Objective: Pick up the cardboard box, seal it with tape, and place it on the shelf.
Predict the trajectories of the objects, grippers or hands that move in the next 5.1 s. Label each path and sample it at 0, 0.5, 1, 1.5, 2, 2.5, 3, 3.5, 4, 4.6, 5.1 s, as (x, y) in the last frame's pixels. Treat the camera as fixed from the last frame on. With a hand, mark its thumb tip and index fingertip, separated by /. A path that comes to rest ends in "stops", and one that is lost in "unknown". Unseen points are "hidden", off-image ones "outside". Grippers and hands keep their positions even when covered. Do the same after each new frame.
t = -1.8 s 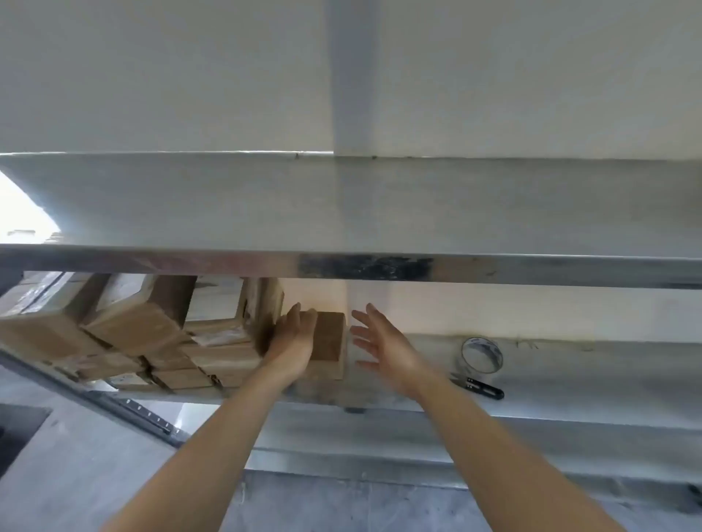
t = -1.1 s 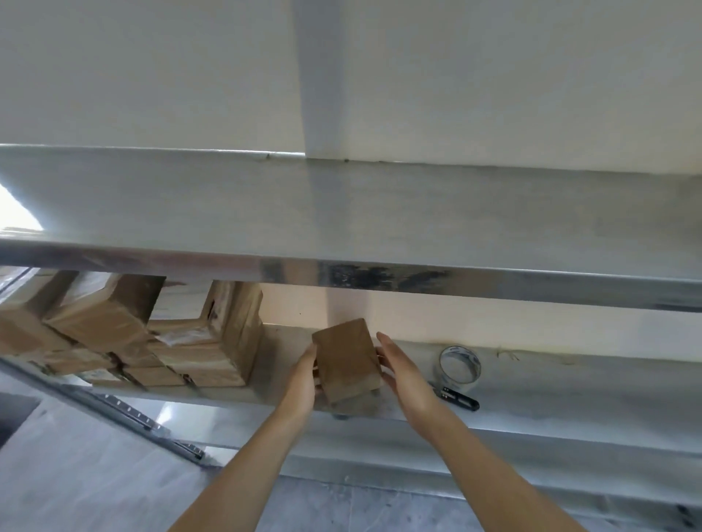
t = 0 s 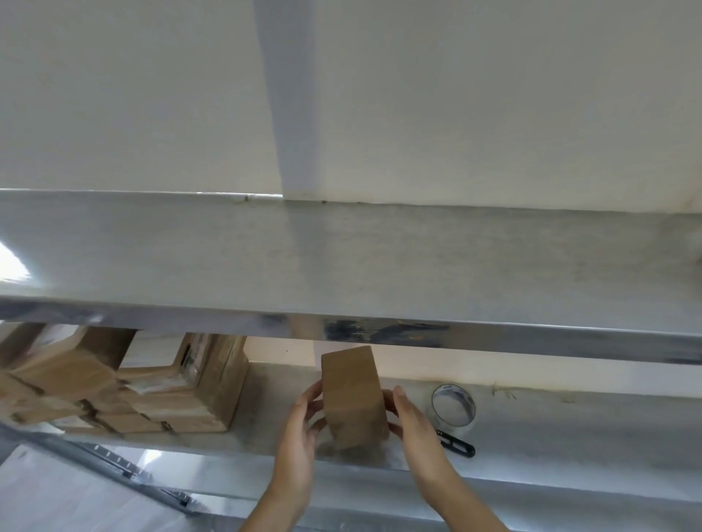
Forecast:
small brown cardboard box: (354, 397) (364, 391) (353, 396) (358, 411) (353, 414) (359, 419) (366, 418) stops
roll of clear tape: (452, 407) (452, 407) (452, 407) (452, 407) (452, 407) (452, 407) (452, 407) (452, 402) (421, 409) (414, 413) (425, 412)
left hand: (303, 397)/(325, 383) (320, 398)/(339, 387) (310, 406)/(316, 378) (310, 412)/(334, 391) (309, 429)/(324, 406) (324, 423)/(340, 408) (311, 421)/(319, 403) (318, 402)/(323, 378) (413, 409)/(402, 376) (366, 397)/(373, 413) (316, 396)/(320, 409)
right hand: (395, 386)/(369, 394) (404, 380)/(385, 367) (408, 389)/(381, 383) (412, 393)/(393, 380) (408, 406)/(382, 395) (399, 405)/(374, 406) (469, 432)/(447, 407) (461, 420)/(453, 421) (440, 427)/(435, 433) (409, 397)/(422, 416) (395, 395)/(426, 402)

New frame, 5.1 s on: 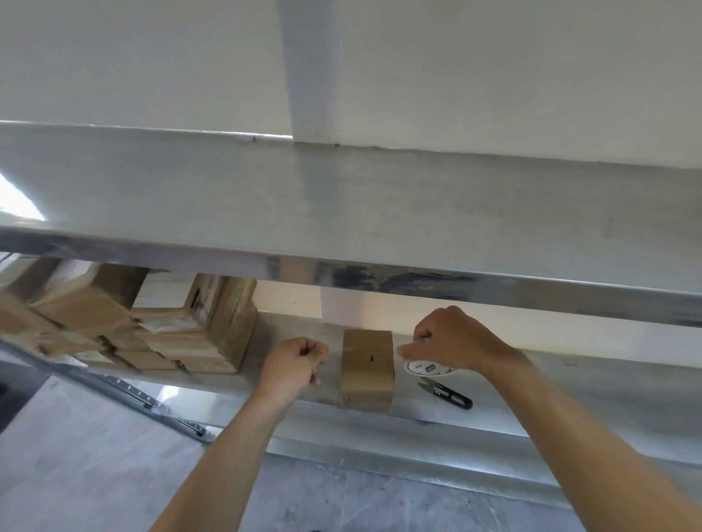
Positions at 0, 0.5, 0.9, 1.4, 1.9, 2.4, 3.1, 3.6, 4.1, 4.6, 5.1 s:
small brown cardboard box: (367, 367) (367, 367) (369, 362) (372, 364) (378, 355) (360, 363) (348, 367) (356, 356) (372, 367) (364, 370) (354, 360)
roll of clear tape: (428, 364) (419, 370) (418, 367) (423, 372) (428, 373) (433, 375) (391, 374) (406, 375) (429, 376) (415, 380) (402, 381)
left hand: (322, 345)/(326, 357) (332, 363)/(335, 374) (335, 367)/(350, 366) (363, 349)/(347, 361) (405, 368)/(349, 335) (366, 369)/(328, 333) (330, 370)/(320, 323) (394, 370)/(339, 324) (378, 376)/(345, 333) (366, 377)/(345, 349) (387, 385)/(345, 325)
right hand: (399, 347)/(429, 355) (400, 358)/(428, 363) (401, 357)/(426, 369) (397, 358)/(420, 371) (400, 359)/(422, 370) (401, 356)/(425, 367) (367, 363)/(397, 374) (389, 368)/(405, 380) (400, 364)/(422, 379) (388, 367)/(411, 380) (373, 365)/(392, 379)

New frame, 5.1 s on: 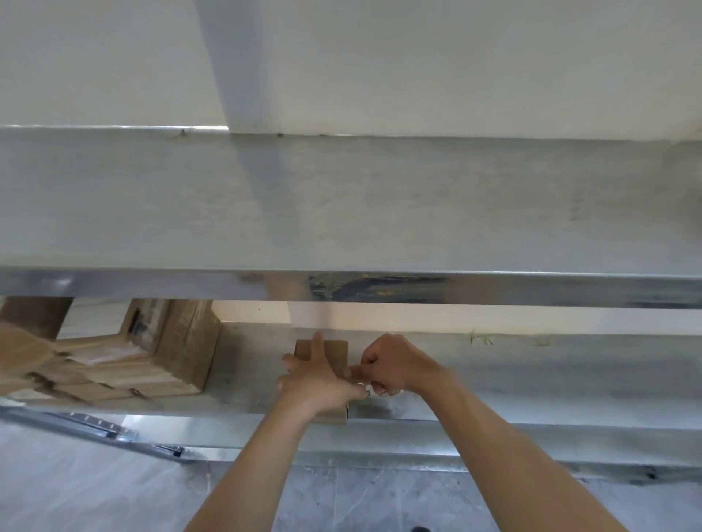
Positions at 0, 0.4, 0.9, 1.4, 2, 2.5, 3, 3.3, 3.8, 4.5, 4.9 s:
small brown cardboard box: (325, 367) (324, 372) (336, 383) (329, 383) (336, 381) (339, 373) (329, 376) (326, 370) (318, 374) (315, 391) (315, 391)
roll of clear tape: (375, 388) (373, 389) (409, 385) (386, 391) (389, 385) (392, 394) (394, 381) (389, 377) (366, 373) (377, 364) (381, 358)
left hand: (362, 390)/(315, 329) (353, 396)/(315, 333) (340, 392)/(318, 351) (322, 389)/(299, 348) (318, 386)/(312, 338) (377, 392)/(323, 335) (342, 398)/(312, 343) (337, 384)/(307, 339) (320, 389)/(301, 340) (378, 354)/(370, 351) (370, 351)/(371, 351)
right hand: (347, 370)/(368, 382) (349, 373)/(372, 384) (380, 370)/(405, 381) (358, 377)/(383, 387) (364, 377)/(388, 382) (374, 380)/(394, 393) (374, 368)/(402, 379) (370, 363)/(398, 374) (346, 359)/(370, 369) (363, 351)/(372, 357) (359, 358)/(369, 352)

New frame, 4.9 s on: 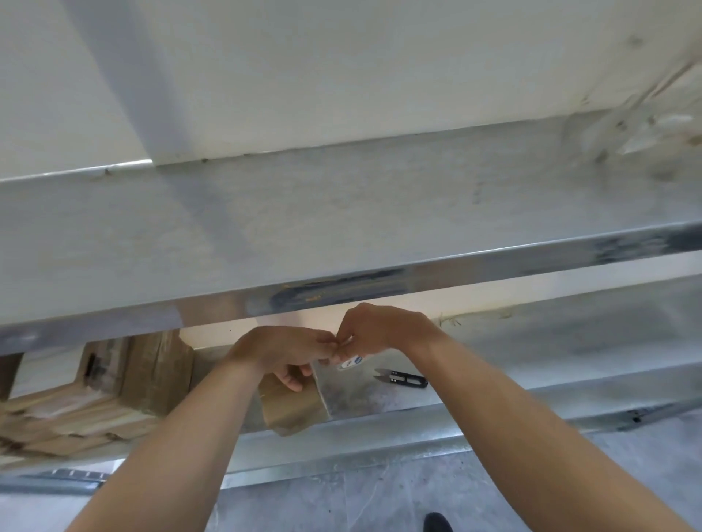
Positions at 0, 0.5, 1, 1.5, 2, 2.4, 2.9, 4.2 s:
black thread snips: (403, 378) (403, 378) (396, 377) (388, 388) (343, 399) (337, 400) (331, 386) (401, 374)
right hand: (329, 361)/(340, 354) (338, 359)/(348, 345) (404, 379)/(407, 373) (394, 396)/(399, 409) (345, 408)/(336, 422) (340, 405)/(337, 426) (333, 393)/(325, 411) (407, 377)/(411, 392)

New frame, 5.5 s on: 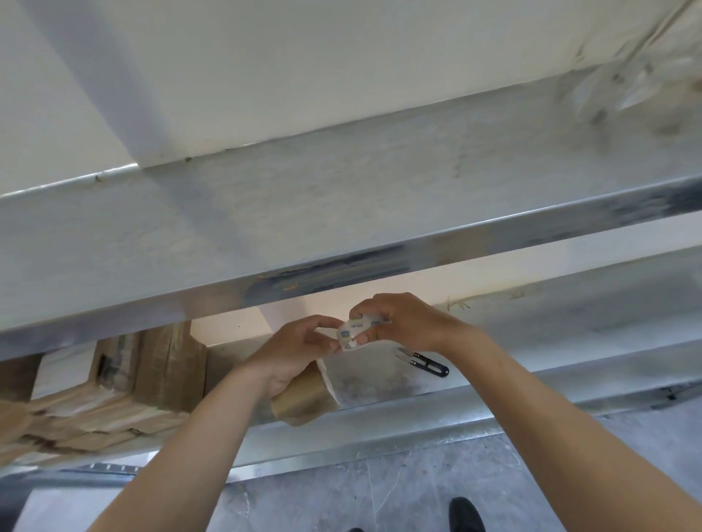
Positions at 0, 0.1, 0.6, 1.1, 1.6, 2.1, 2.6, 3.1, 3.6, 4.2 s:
small brown cardboard box: (306, 395) (306, 395) (306, 395) (306, 395) (306, 395) (306, 395) (298, 378) (293, 377) (295, 393) (391, 376)
roll of clear tape: (360, 331) (365, 330) (374, 330) (375, 325) (382, 322) (419, 325) (426, 329) stops
left hand: (340, 346)/(345, 332) (340, 345)/(339, 332) (335, 327)/(335, 327) (340, 322)/(342, 328) (325, 317)/(315, 341) (260, 343)/(265, 331) (269, 355)/(265, 349) (282, 403)/(252, 353) (276, 408)/(245, 362) (375, 411)/(355, 342)
right hand: (357, 337)/(349, 317) (359, 338)/(352, 318) (373, 344)/(373, 323) (376, 328)/(372, 308) (386, 324)/(384, 330) (406, 355)/(405, 337) (317, 359)/(317, 348) (305, 366)/(318, 335) (305, 388)/(307, 387) (432, 378)/(421, 394)

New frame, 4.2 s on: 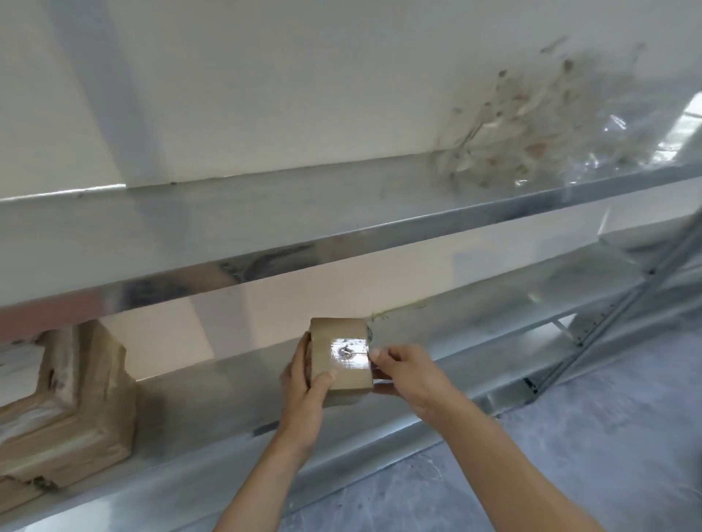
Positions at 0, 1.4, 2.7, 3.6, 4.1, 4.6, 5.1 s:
small brown cardboard box: (340, 359) (654, 252) (682, 224) hidden hidden hidden hidden
left hand: (335, 373)/(312, 330) (636, 244)/(659, 245) (559, 228)/(558, 235) outside outside/(28, 512) outside outside
right hand: (372, 350)/(364, 367) (679, 244)/(676, 236) (627, 205)/(610, 213) (407, 387)/(379, 402) (194, 375)/(182, 389) (107, 349)/(97, 365) (1, 341)/(45, 339)

